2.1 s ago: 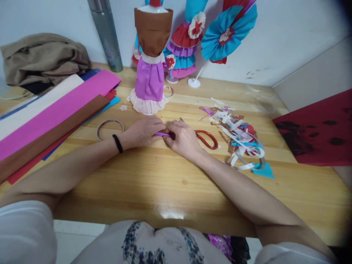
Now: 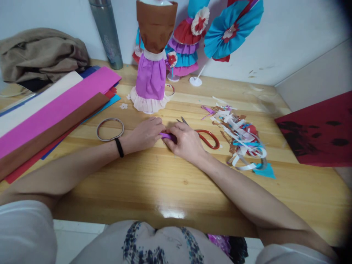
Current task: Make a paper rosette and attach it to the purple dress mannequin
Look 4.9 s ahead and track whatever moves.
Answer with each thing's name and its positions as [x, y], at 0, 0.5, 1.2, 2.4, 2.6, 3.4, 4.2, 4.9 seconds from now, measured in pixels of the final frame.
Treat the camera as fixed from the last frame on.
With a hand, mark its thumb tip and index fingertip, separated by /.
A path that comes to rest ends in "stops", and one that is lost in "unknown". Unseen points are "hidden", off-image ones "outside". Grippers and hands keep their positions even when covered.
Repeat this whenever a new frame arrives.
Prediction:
left hand: [165, 133]/[161, 135] [164, 134]/[161, 136] [162, 134]/[161, 135] [165, 137]/[160, 136] [163, 134]/[162, 136] [164, 140]/[161, 130] [162, 137]/[161, 137] [163, 136]/[159, 139]
right hand: [165, 138]/[164, 134] [167, 137]/[166, 135] [173, 140]/[170, 132] [169, 138]/[167, 132] stops

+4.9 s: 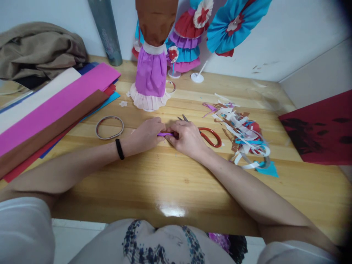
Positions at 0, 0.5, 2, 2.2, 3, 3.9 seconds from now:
pleated purple and brown paper: [165, 134] [167, 134] [169, 159] [150, 153] [164, 126] [162, 121]
scissors with red and yellow handles: [199, 134] [199, 134] [199, 134] [199, 134] [199, 134] [193, 130]
left hand: [163, 134]/[159, 137] [163, 133]/[160, 136] [162, 152]/[161, 157] [146, 151]/[146, 157] [158, 124]/[160, 127] [154, 119]/[157, 123]
right hand: [167, 135]/[166, 134] [171, 136]/[168, 136] [178, 121]/[176, 123] [169, 129]/[166, 129] [174, 140]/[183, 121] [194, 137]/[191, 123]

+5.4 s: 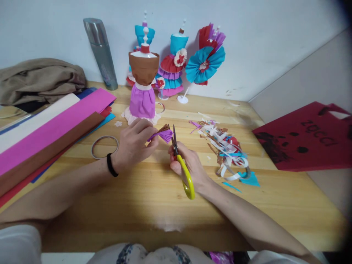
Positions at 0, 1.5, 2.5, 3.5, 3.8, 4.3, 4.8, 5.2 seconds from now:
pleated purple and brown paper: [160, 133] [157, 132] [158, 136] [160, 139] [164, 145] [162, 145] [167, 143] [166, 143]
scissors with red and yellow handles: [180, 160] [179, 155] [180, 151] [182, 154] stops
left hand: [155, 133]/[156, 136] [151, 131]/[153, 134] [153, 135]/[157, 137] [154, 138]/[155, 142] [158, 144]/[162, 145] [158, 142]/[158, 146] [163, 148]/[166, 129] [162, 148]/[168, 141]
right hand: [171, 164]/[170, 157] [166, 153]/[172, 158] [175, 152]/[179, 145] [170, 156]/[172, 124] [160, 157]/[157, 127] [164, 149]/[164, 145] [170, 147]/[172, 148] [167, 146]/[169, 147]

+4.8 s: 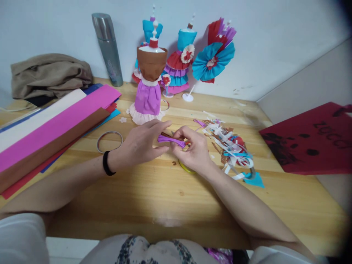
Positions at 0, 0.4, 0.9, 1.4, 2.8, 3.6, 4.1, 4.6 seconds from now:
pleated purple and brown paper: [171, 139] [170, 139] [169, 141] [168, 142] [151, 127] [138, 111] [143, 117] [139, 118]
thin roll of white tape: [110, 142] [110, 142] [110, 142] [110, 142] [110, 142] [110, 142] [109, 145] [129, 148]
left hand: [167, 144]/[171, 125] [167, 144]/[173, 138] [166, 141]/[169, 140] [166, 142]/[168, 143] [146, 126]/[151, 127] [129, 111]/[132, 120] [136, 120]/[138, 127] [137, 105]/[134, 117]
right hand: [174, 143]/[176, 145] [171, 143]/[174, 143] [170, 144]/[172, 143] [170, 143]/[172, 145] [165, 140]/[163, 135] [122, 149]/[127, 150] [130, 146]/[123, 144] [136, 137]/[141, 138]

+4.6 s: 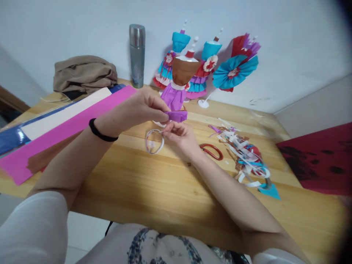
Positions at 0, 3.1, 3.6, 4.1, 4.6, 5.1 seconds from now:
pleated purple and brown paper: [172, 115] [184, 127] [184, 129] [186, 130] [185, 125] [184, 128]
thin roll of white tape: [155, 142] [177, 152] [175, 155] [173, 156] [176, 156] [178, 153]
right hand: [161, 133]/[164, 135] [181, 128]/[183, 137] [181, 129]/[182, 141] [181, 131]/[182, 144] [182, 132]/[180, 138] [181, 132]/[183, 133]

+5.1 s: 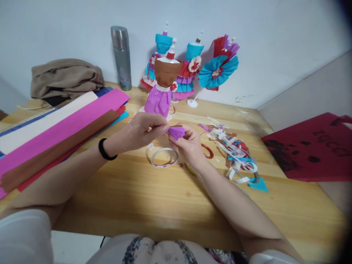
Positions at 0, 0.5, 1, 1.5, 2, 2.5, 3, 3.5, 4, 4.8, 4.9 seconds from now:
pleated purple and brown paper: [171, 131] [168, 153] [162, 153] [165, 144] [165, 125] [164, 123] [163, 123] [163, 125] stops
thin roll of white tape: [164, 158] [167, 158] [173, 156] [173, 156] [169, 157] [166, 155] stops
left hand: [167, 127]/[157, 137] [162, 142]/[161, 151] [154, 146]/[152, 152] [158, 134]/[153, 139] [156, 126]/[153, 133] [157, 124]/[155, 131] [157, 122]/[150, 135] [156, 123]/[153, 136] [158, 123]/[152, 135] [161, 125]/[158, 136] [161, 125]/[158, 135]
right hand: [167, 135]/[171, 136] [171, 156]/[169, 151] [167, 143]/[170, 148] [168, 139]/[168, 144] [164, 137]/[161, 130] [166, 139]/[160, 128] [167, 139]/[159, 129] [168, 138]/[159, 132] [167, 139]/[157, 134] [167, 138]/[160, 135] [166, 138]/[160, 134]

